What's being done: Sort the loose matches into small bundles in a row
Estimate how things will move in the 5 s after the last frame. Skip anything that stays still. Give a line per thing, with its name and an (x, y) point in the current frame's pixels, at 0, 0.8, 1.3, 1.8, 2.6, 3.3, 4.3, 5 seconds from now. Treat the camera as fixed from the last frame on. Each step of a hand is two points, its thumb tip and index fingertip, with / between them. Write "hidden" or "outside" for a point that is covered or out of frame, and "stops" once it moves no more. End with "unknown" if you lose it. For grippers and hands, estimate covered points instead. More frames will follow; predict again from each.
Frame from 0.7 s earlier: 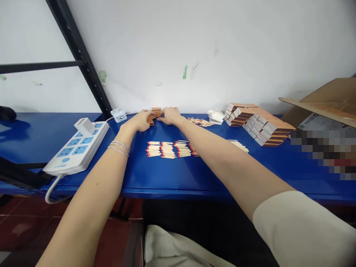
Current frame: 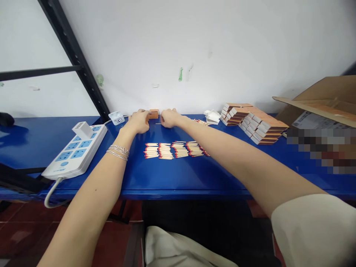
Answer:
red-tipped match: hidden (177, 123) (187, 124) hidden hidden hidden hidden hidden
red-tipped match: hidden hidden hidden (177, 127) (174, 129) (188, 139) hidden hidden
red-tipped match: hidden hidden hidden hidden hidden hidden (187, 122) (199, 133)
left hand: (148, 126)/(152, 114) (179, 126)/(176, 124) (180, 136)/(186, 135) (170, 131)/(177, 133) (162, 128)/(170, 129) (163, 130)/(171, 131) (167, 132)/(172, 132) (167, 132)/(172, 133)
right hand: (163, 122)/(162, 121) (181, 130)/(177, 130) (194, 127)/(189, 126) (184, 128)/(177, 127) (177, 130)/(174, 130) (195, 138)/(188, 139) (190, 124)/(187, 125) (203, 136)/(198, 135)

